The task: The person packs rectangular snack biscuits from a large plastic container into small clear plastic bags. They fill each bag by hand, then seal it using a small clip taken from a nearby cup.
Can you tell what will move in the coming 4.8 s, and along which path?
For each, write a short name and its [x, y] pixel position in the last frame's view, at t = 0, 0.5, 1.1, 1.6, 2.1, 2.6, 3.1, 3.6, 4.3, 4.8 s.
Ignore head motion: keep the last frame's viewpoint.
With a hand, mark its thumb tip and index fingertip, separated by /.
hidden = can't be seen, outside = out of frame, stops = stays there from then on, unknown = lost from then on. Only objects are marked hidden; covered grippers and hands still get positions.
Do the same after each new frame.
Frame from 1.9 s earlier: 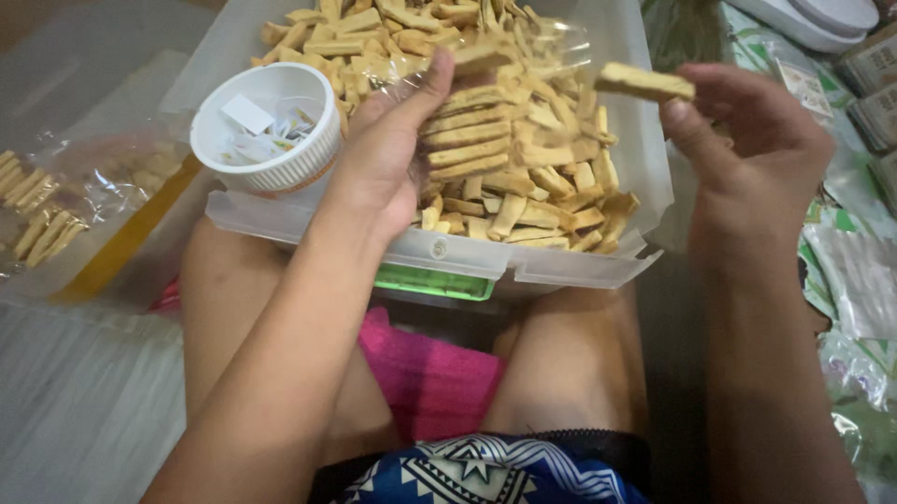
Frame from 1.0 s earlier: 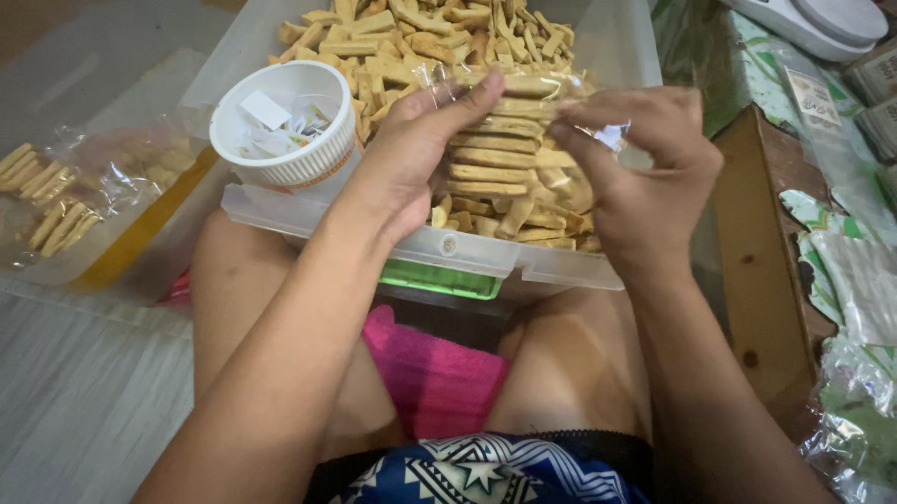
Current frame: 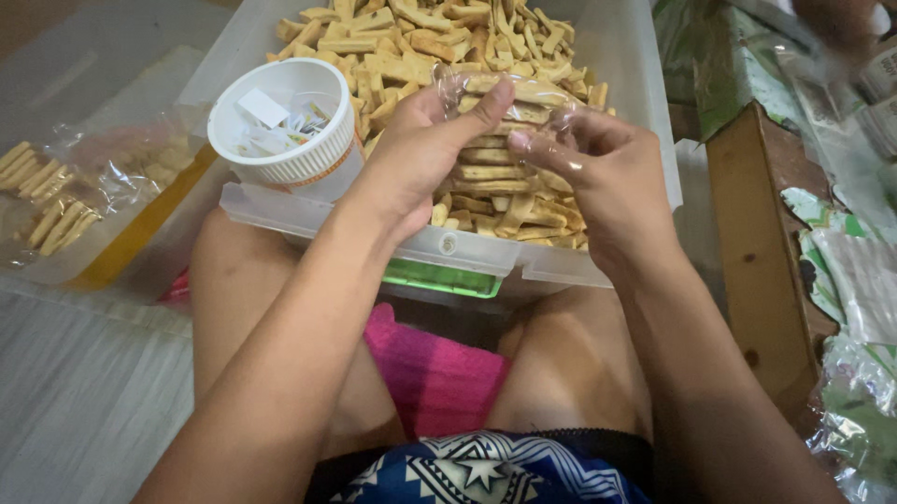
clear plastic bag filled with biscuits: [505, 136] [509, 134] [526, 132] [517, 134] [522, 125] [541, 144] [536, 112] [550, 113] [559, 117] [568, 105]
left hand: [505, 91]/[506, 81] [502, 91]/[512, 84] [519, 114]/[520, 117] [512, 108]/[520, 106] [506, 99]/[510, 106] [521, 122]/[522, 132] [503, 89]/[511, 92] [512, 91]/[517, 96] [522, 91]/[533, 82] [524, 86]/[543, 74]
right hand: [521, 144]/[531, 139] [538, 129]/[540, 115] [568, 119]/[561, 109] [550, 135]/[547, 136] [592, 124]/[592, 118] [532, 126]/[537, 96] [487, 87]/[484, 49] [481, 72]/[481, 37] [473, 29]/[490, 25] [418, 59]/[368, 18]

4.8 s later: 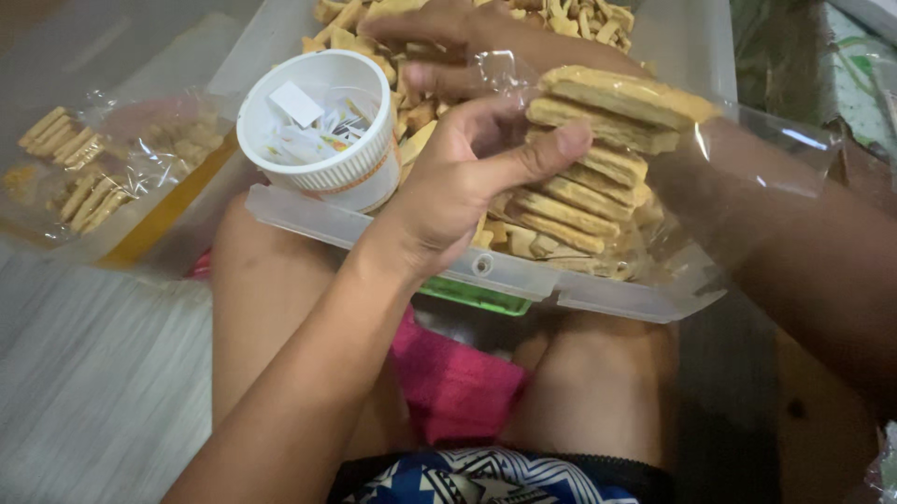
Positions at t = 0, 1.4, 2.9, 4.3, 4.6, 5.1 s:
clear plastic bag filled with biscuits: [624, 161] [502, 113] [529, 132] [530, 125] [522, 127] [520, 127]
left hand: [576, 141]/[596, 116] [444, 91]/[480, 78] [491, 111]/[510, 106] [488, 109]/[510, 95] [484, 103]/[509, 92] [472, 94]/[498, 81]
right hand: [452, 87]/[397, 30] [549, 276]/[531, 245] [608, 271]/[598, 244] [582, 220]/[591, 187] [602, 185]/[609, 155] [491, 269]/[484, 245]

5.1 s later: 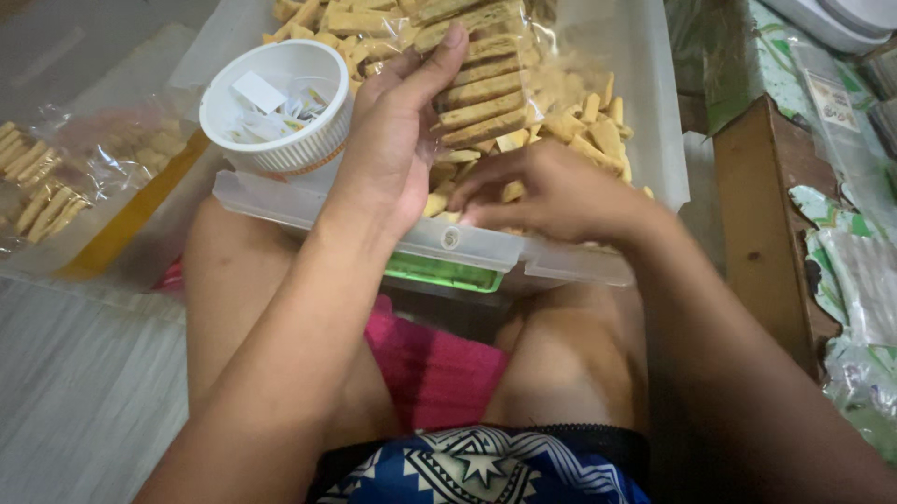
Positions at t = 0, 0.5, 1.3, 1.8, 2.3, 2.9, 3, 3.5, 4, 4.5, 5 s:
clear plastic bag filled with biscuits: [491, 77] [511, 60] [533, 90] [546, 62] [538, 88] [528, 128] [528, 130] [537, 162] [519, 167] [530, 183] [529, 140]
rectangular biscuit stick: hidden hidden hidden hidden outside [697, 132] [660, 130] [569, 138] [526, 150] hidden hidden
left hand: [446, 42]/[468, 39] [478, 15]/[487, 12] [505, 66]/[512, 68] [514, 34]/[523, 45] [505, 68]/[517, 59] [492, 100]/[510, 99] [497, 108]/[518, 104] [512, 122]/[531, 128] [472, 69]/[512, 127] [490, 93]/[526, 135] [529, 128]/[516, 109]
right hand: [473, 220]/[466, 200] [478, 236]/[457, 215] [583, 22]/[579, 14] [573, 10]/[568, 12] outside [711, 139]/[733, 110] [688, 144]/[707, 119] [606, 161]/[614, 140] [571, 185]/[575, 165] [555, 191]/[569, 184] unknown

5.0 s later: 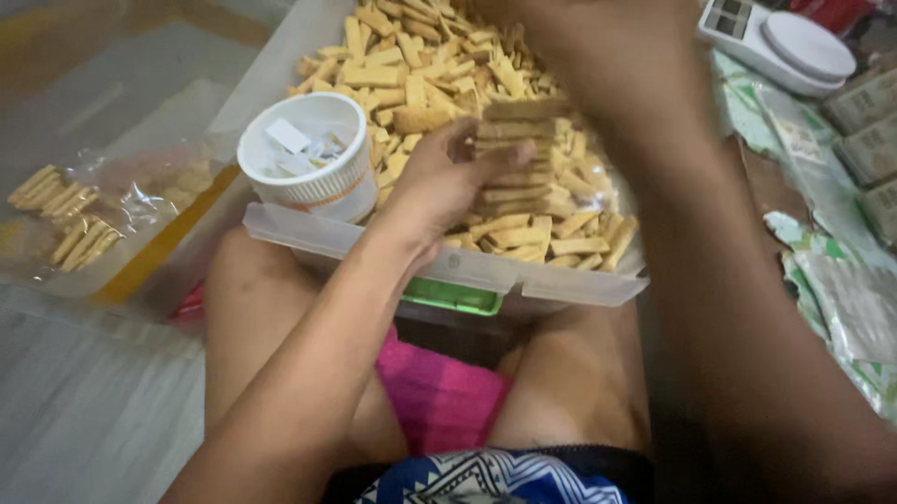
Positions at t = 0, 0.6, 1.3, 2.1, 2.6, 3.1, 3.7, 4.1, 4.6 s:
clear plastic bag filled with biscuits: [526, 157] [508, 165] [526, 155] [514, 150] [430, 99] hidden hidden hidden hidden
small clear plastic bag: hidden hidden hidden hidden hidden hidden hidden [743, 208] [538, 189]
small white and yellow sachet: hidden hidden [585, 132] [508, 157] hidden hidden hidden hidden hidden
left hand: [525, 145]/[514, 132] [504, 145]/[498, 136] [514, 143]/[506, 138] [496, 154]/[476, 107] [465, 119]/[483, 65] unknown

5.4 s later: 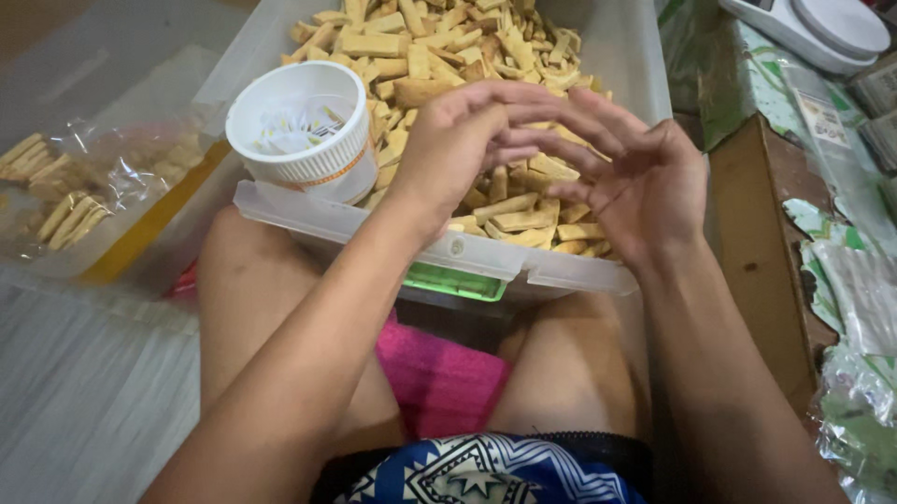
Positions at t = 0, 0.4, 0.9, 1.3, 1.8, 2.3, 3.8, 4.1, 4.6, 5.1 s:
small clear plastic bag: [554, 161] [545, 148] [545, 160] [538, 160] [527, 185] [563, 129] [570, 119] [569, 133] [538, 90] [514, 79]
left hand: [508, 113]/[539, 93] [525, 107]/[513, 107] [524, 112]/[519, 123] [513, 108]/[513, 120] [538, 149]/[533, 139] [520, 100]/[531, 128] [533, 123]/[531, 137] [527, 136]/[529, 114] [486, 91]/[491, 96] [478, 89]/[480, 82]
right hand: [622, 138]/[574, 99] [581, 124]/[560, 155] [571, 137]/[560, 169] [572, 130]/[571, 126] [544, 192]/[556, 161] [710, 89]/[701, 113] [642, 144]/[640, 129] [645, 145]/[653, 119] [578, 145]/[587, 118] [670, 85]/[681, 50]

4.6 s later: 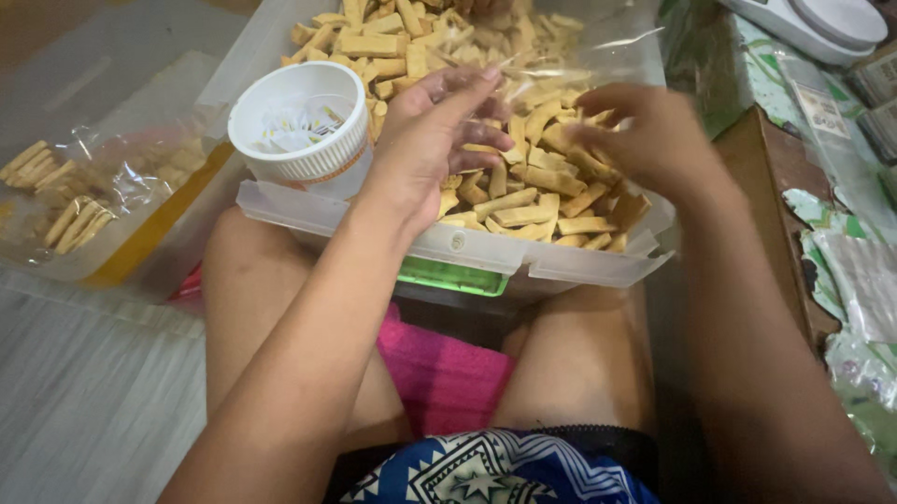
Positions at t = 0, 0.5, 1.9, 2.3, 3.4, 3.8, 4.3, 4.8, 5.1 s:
small clear plastic bag: [540, 77] [515, 66] [554, 107] [558, 106] [555, 108] [573, 124] [517, 68] stops
rectangular biscuit stick: hidden [659, 66] [680, 62] [598, 108] [576, 119] [552, 160] [511, 107] stops
rectangular biscuit stick: hidden hidden hidden hidden hidden hidden hidden [632, 76] [710, 44]
left hand: [487, 78]/[493, 85] [479, 76]/[481, 71] [526, 112]/[532, 89] [519, 95]/[547, 98] [526, 111]/[547, 98] [531, 133]/[547, 100] [487, 85]/[482, 63] stops
right hand: [581, 134]/[590, 107] [673, 70]/[685, 34] [719, 75]/[728, 60] [668, 115]/[670, 85] [618, 147]/[624, 116] [589, 185]/[587, 160] [564, 189]/[570, 155] [647, 97]/[656, 72] [747, 60]/[746, 21]

